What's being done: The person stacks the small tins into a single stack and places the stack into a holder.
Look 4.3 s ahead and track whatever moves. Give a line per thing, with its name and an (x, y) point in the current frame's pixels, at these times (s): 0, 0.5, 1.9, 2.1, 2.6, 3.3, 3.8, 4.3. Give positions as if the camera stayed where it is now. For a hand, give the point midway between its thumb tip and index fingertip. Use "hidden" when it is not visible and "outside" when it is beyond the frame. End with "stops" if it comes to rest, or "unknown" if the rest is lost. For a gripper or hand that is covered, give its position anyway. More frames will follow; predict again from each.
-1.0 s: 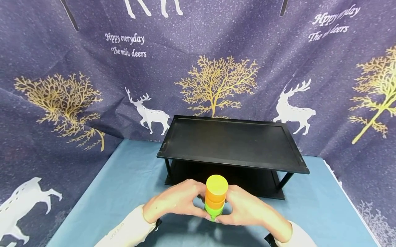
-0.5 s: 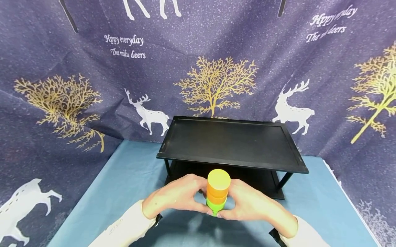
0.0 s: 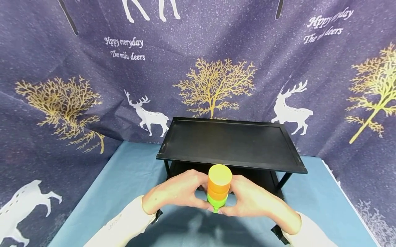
stack of orange and green tins: (218, 188) (221, 182) (224, 160) (223, 157) (225, 149) (227, 140) (227, 135) (226, 134)
left hand: (215, 204) (216, 198) (218, 177) (218, 173) (219, 165) (220, 155) (220, 151) (220, 148)
right hand: (216, 205) (217, 198) (222, 177) (222, 174) (223, 165) (225, 156) (226, 151) (225, 148)

